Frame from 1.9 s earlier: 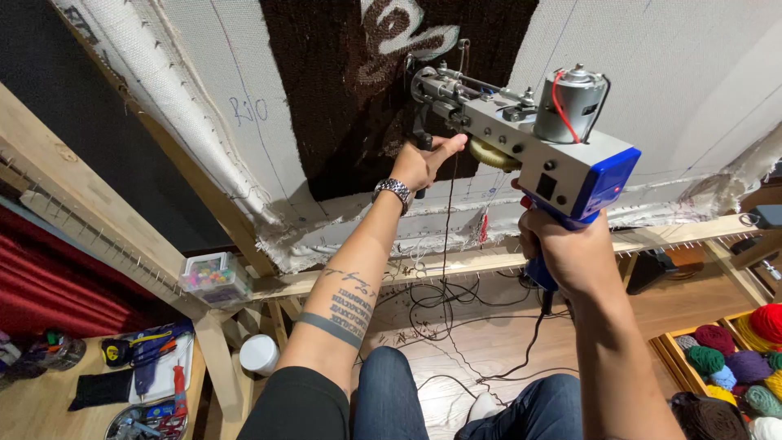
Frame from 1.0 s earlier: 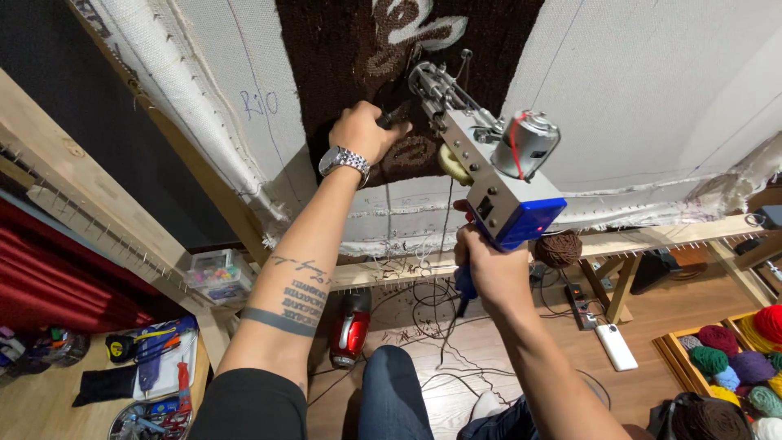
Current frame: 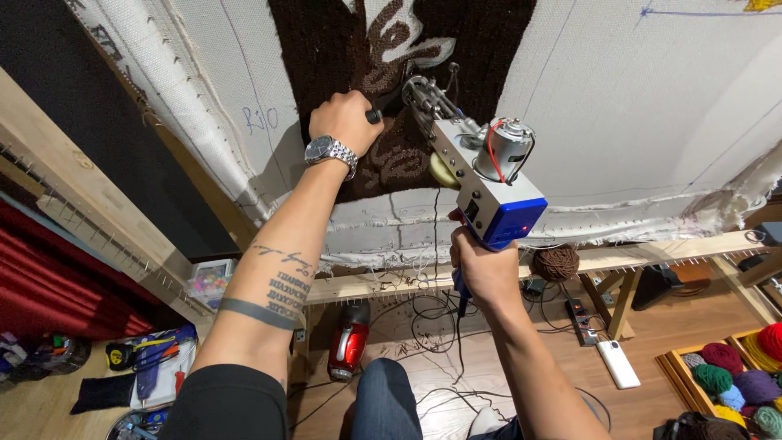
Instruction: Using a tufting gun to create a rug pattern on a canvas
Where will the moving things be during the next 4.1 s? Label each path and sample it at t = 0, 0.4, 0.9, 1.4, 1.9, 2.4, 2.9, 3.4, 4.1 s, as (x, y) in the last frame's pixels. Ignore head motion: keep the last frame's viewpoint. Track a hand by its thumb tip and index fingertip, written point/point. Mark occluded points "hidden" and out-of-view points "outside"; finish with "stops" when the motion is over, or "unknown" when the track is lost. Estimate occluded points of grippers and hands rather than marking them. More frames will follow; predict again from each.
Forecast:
silver and blue tufting gun: (480, 171) (480, 170) (482, 167) (485, 165) (544, 183) (603, 208) (661, 187) (615, 196) (611, 205)
left hand: (381, 121)/(366, 125) (379, 115)/(365, 120) (374, 108)/(364, 120) (376, 105)/(367, 115) (453, 171)/(457, 156) (499, 199)/(502, 189) (518, 178)/(517, 177) (492, 198)/(498, 198) (506, 213)/(507, 213)
right hand: (454, 238)/(454, 238) (458, 235)/(458, 240) (451, 229)/(446, 233) (456, 232)/(451, 229) (510, 265)/(519, 269) (585, 298)/(584, 297) (649, 293)/(625, 242) (612, 287)/(588, 249) (620, 294)/(596, 258)

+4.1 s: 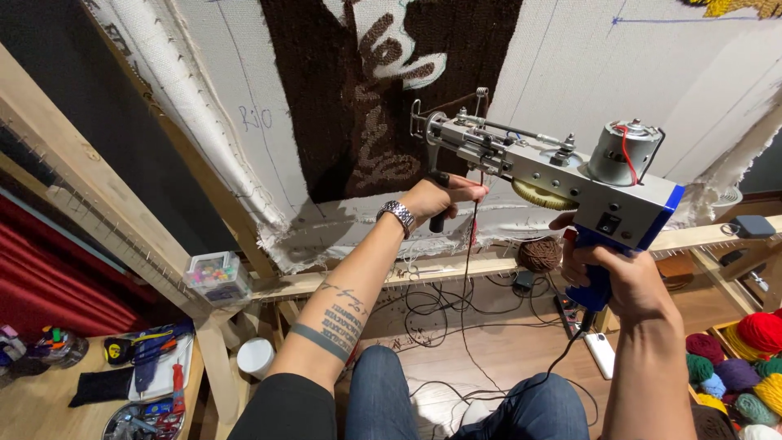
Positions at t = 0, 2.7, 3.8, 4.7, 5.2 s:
silver and blue tufting gun: (572, 181) (434, 195) (544, 166) (524, 153) (520, 154)
left hand: (483, 191)/(485, 193) (383, 213)/(383, 216) (459, 168)/(452, 160) (454, 141)/(446, 141) (454, 142)/(449, 141)
right hand: (579, 257)/(560, 227) (611, 187)/(603, 189) (527, 226)/(533, 233) (506, 211)/(506, 204) (502, 210)/(499, 202)

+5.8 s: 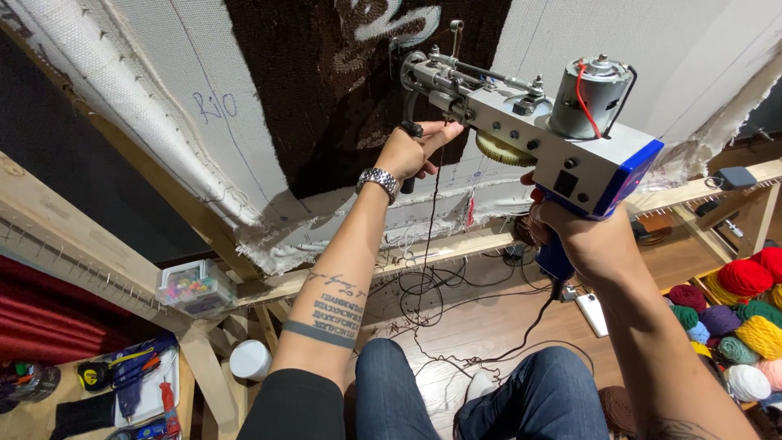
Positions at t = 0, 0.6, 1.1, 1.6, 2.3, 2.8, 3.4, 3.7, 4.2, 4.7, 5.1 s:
silver and blue tufting gun: (542, 138) (497, 142) (485, 140) (473, 137) (470, 127) (474, 121) (483, 118) (515, 121) (589, 133) (617, 139) (616, 140)
left hand: (460, 127)/(449, 124) (432, 124)/(425, 118) (397, 111)/(370, 119) (382, 102)/(351, 103) (373, 89)/(346, 94) (373, 83)/(343, 87) (375, 77)/(345, 79) (422, 103)/(395, 114) (470, 138)/(477, 142) (484, 152)/(483, 157) (485, 160)/(481, 162)
right hand: (533, 209)/(531, 201) (495, 204)/(493, 204) (446, 187)/(449, 195) (448, 194)/(443, 183) (444, 184)/(441, 171) (449, 179)/(447, 177) (455, 178)/(451, 173) (483, 193)/(488, 194) (573, 220)/(561, 184) (613, 235)/(586, 190) (612, 233)/(634, 241)

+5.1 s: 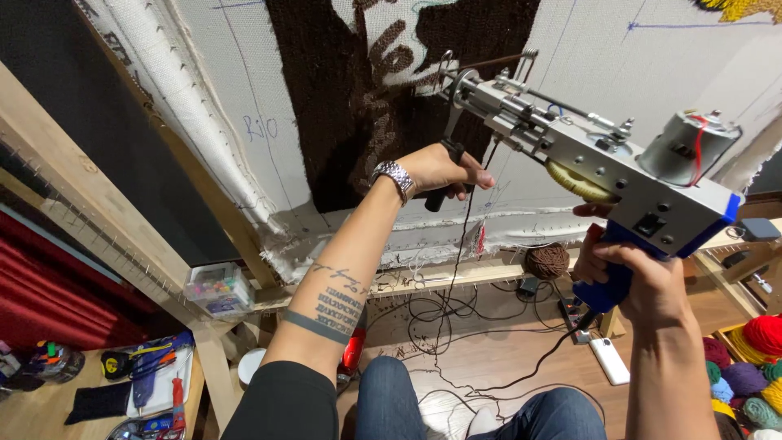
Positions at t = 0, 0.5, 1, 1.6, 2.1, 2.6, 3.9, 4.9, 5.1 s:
silver and blue tufting gun: (605, 171) (565, 169) (548, 155) (514, 154) (500, 174) (521, 182) (516, 174) stops
left hand: (490, 183)/(487, 184) (468, 196)/(464, 196) (471, 177)/(463, 182) (457, 154)/(446, 153) (443, 160)/(432, 154) (454, 167)/(440, 159) stops
right hand: (600, 253)/(620, 262) (560, 241)/(542, 209) (542, 222)/(532, 196) (502, 218)/(501, 210) (489, 243)/(498, 233) (510, 252)/(511, 257) (514, 249)/(518, 257) (518, 238)/(531, 238) (516, 236)/(524, 235)

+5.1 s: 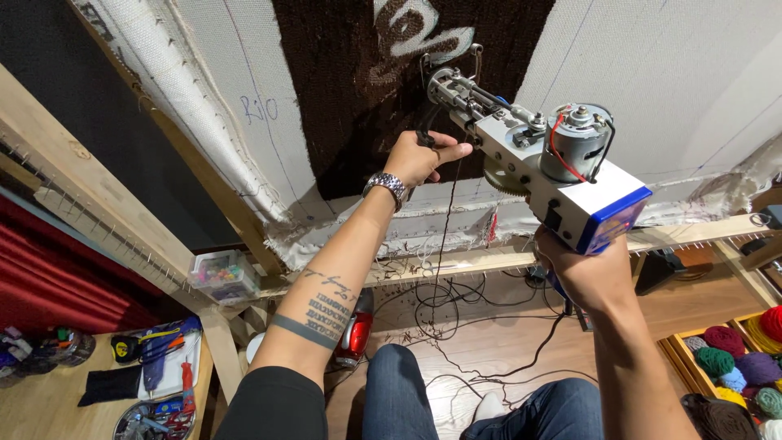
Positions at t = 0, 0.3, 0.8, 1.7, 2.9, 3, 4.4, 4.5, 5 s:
silver and blue tufting gun: (542, 165) (526, 152) (483, 157) (502, 151) (513, 134) (513, 134) (638, 178) (632, 180) (610, 169)
left hand: (468, 150)/(455, 144) (463, 144)/(451, 141) (419, 119)/(385, 115) (392, 109)/(378, 106) (394, 100)/(381, 94) (396, 99)/(382, 92) (515, 188)/(503, 186) (507, 192)/(498, 189) (487, 196)/(483, 193)
right hand: (537, 236)/(547, 235) (529, 232)/(531, 225) (472, 217)/(477, 215) (475, 222)/(470, 209) (487, 200)/(478, 187) (488, 200)/(479, 185) (629, 264)/(636, 260) (626, 266)/(634, 259) (607, 257)/(600, 237)

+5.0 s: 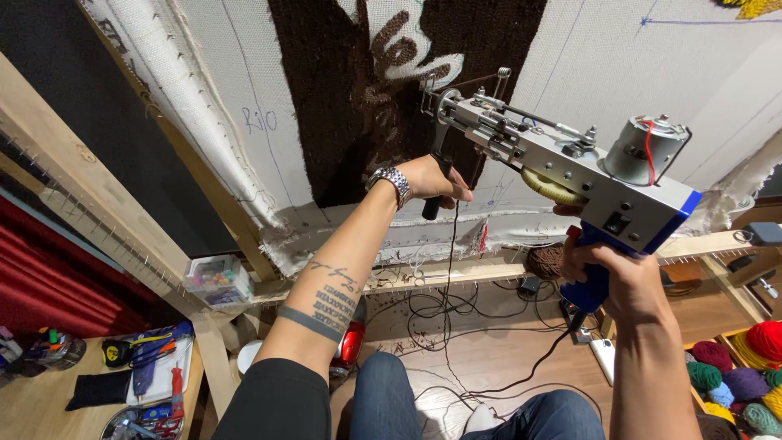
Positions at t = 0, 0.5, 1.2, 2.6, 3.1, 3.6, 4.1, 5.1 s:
silver and blue tufting gun: (580, 175) (599, 174) (551, 141) (535, 149) (520, 143) (481, 157) (492, 156) (489, 154)
left hand: (470, 199)/(467, 197) (422, 139)/(436, 113) (410, 84)/(425, 56) (402, 87)/(422, 47) (387, 88)/(419, 46) (435, 141)/(429, 141) (411, 133)/(396, 124) (389, 108)/(372, 101)
right hand: (577, 254)/(571, 237) (597, 255)/(604, 245) (546, 217)/(542, 176) (534, 225)/(535, 203) (521, 219)/(523, 202) (490, 219)/(490, 213) (483, 227)/(480, 224) (464, 223)/(461, 209)

